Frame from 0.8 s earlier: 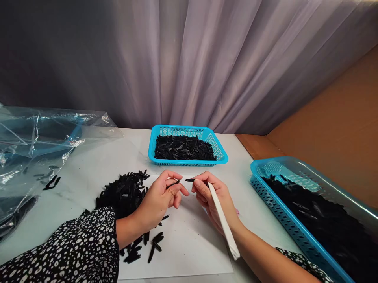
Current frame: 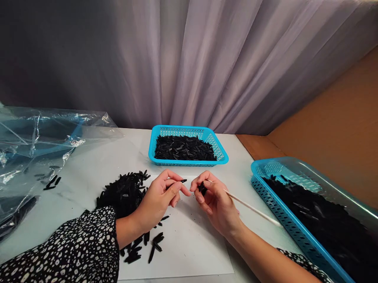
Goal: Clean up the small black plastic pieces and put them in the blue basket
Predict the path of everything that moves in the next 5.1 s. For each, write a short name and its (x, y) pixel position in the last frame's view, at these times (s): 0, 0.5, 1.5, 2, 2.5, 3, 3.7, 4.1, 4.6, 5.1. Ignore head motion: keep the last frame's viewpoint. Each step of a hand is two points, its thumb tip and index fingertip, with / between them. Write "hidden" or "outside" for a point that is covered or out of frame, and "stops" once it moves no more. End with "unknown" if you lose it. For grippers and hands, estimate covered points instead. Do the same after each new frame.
craft knife with white wrapped handle: (241, 201) (215, 220) (225, 212) (219, 223) (225, 218) (228, 209) (225, 211) (228, 211) (243, 200) (227, 207)
left hand: (183, 182)/(180, 183) (183, 185)/(182, 183) (183, 181)/(180, 178) (183, 183)/(181, 180) (179, 181)/(181, 177) (186, 184)/(181, 181) (183, 181)/(182, 180) (182, 183)/(183, 178) (183, 182)/(182, 180) (177, 195)/(183, 180)
right hand: (202, 178)/(200, 186) (189, 185)/(186, 185) (195, 178)/(196, 190) (187, 187)/(184, 186) (193, 181)/(191, 185) (197, 178)/(197, 190) (187, 184)/(185, 187) (191, 184)/(188, 182) (200, 178)/(200, 187) (191, 181)/(190, 187)

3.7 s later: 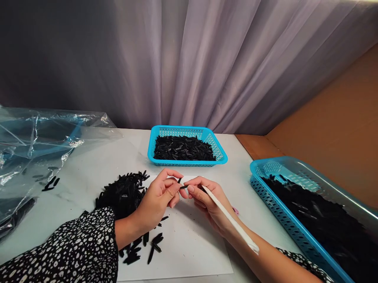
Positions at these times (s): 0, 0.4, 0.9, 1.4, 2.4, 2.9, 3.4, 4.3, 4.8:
craft knife with white wrapped handle: (224, 211) (227, 211) (242, 200) (226, 207) (230, 209) (238, 206) (224, 210) (222, 223) (225, 218)
left hand: (182, 181)/(182, 180) (181, 183)/(182, 178) (183, 182)/(181, 180) (177, 195)/(182, 181) (181, 180)/(177, 180) (181, 183)/(176, 177) (182, 187)/(176, 179) (183, 184)/(181, 183) (185, 189)/(179, 182)
right hand: (186, 185)/(185, 187) (190, 184)/(188, 182) (200, 179)/(199, 187) (191, 181)/(189, 187) (193, 181)/(189, 181) (196, 177)/(192, 187) (188, 182)/(184, 188) (187, 185)/(184, 188) (189, 186)/(184, 184)

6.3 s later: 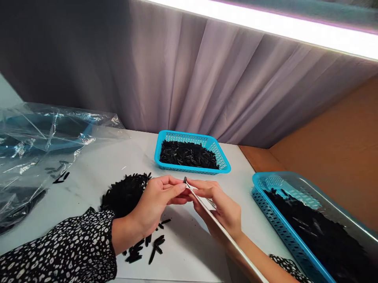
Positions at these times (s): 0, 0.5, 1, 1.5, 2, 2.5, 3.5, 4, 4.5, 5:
craft knife with white wrapped handle: (224, 233) (225, 230) (212, 230) (239, 219) (206, 189) (223, 208) (198, 224) (214, 216) (217, 222) (241, 224)
handful of small black plastic pieces: hidden hidden hidden hidden (151, 242) (145, 248) (175, 204) (174, 194) (167, 204) (181, 191)
left hand: (189, 183)/(188, 190) (192, 184)/(187, 189) (191, 186)/(187, 191) (191, 185)/(185, 189) (177, 184)/(184, 173) outside/(171, 225) (186, 187)/(180, 200) (187, 178)/(183, 186) (185, 181)/(185, 192) (188, 182)/(182, 200)
right hand: (193, 197)/(190, 197) (197, 197)/(192, 196) (195, 199)/(186, 199) (204, 181)/(201, 181) (195, 164)/(191, 163) (198, 175)/(193, 188) (186, 199)/(197, 205) (196, 187)/(211, 195) (196, 190)/(213, 199) (204, 182)/(210, 203)

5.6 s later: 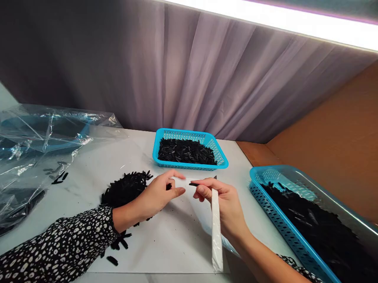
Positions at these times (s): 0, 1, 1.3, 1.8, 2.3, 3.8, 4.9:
craft knife with white wrapped handle: (216, 223) (218, 222) (220, 199) (202, 222) (218, 216) (205, 203) (229, 226)
left hand: (186, 185)/(183, 190) (186, 184)/(183, 183) (186, 182)/(179, 180) (191, 190)/(181, 183) (188, 179)/(180, 188) (190, 182)/(182, 192) (188, 181)/(180, 192)
right hand: (195, 184)/(191, 184) (197, 183)/(193, 185) (194, 182)/(190, 180) (186, 189)/(185, 192) (196, 182)/(194, 185) (194, 174)/(190, 171) (194, 196)/(196, 196)

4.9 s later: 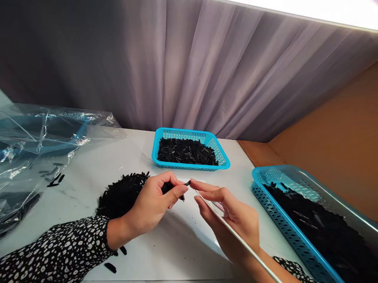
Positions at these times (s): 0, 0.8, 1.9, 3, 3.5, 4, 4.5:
craft knife with white wrapped handle: (233, 233) (214, 236) (226, 238) (251, 228) (222, 230) (238, 231) (212, 178)
handful of small black plastic pieces: (168, 188) (170, 190) (167, 187) (167, 187) (170, 191) (168, 188) (162, 182)
left hand: (189, 184)/(180, 196) (194, 188)/(182, 200) (192, 184)/(180, 195) (191, 183)/(180, 195) (193, 190)/(183, 202) (193, 186)/(181, 197) (185, 177)/(174, 186)
right hand: (196, 200)/(198, 200) (199, 205)/(187, 205) (200, 200)/(192, 204) (212, 181)/(207, 181) (190, 192)/(192, 195) (201, 182)/(197, 193) (202, 154)/(198, 153)

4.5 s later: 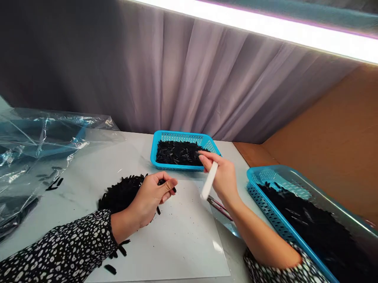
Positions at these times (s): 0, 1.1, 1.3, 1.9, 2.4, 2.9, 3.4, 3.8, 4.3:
craft knife with white wrapped handle: (210, 179) (211, 226) (219, 222) (223, 220) (211, 225) (234, 231) (225, 232) (223, 232) (218, 234)
handful of small black plastic pieces: (162, 184) (166, 185) (167, 185) (168, 186) (172, 193) stops
left hand: (183, 178)/(173, 187) (178, 187)/(179, 183) (183, 181)/(181, 184) (185, 183)/(182, 186) (193, 189)/(185, 201) (187, 182)/(180, 193) (188, 183)/(180, 194) (191, 187)/(180, 195) (191, 189)/(180, 197)
right hand: (199, 157)/(196, 155) (189, 187)/(187, 186) (192, 184)/(190, 186) (193, 184)/(191, 187) (189, 185)/(188, 187) (199, 198)/(197, 186) (192, 202)/(189, 198) (192, 203)/(186, 197) (199, 202)/(190, 196)

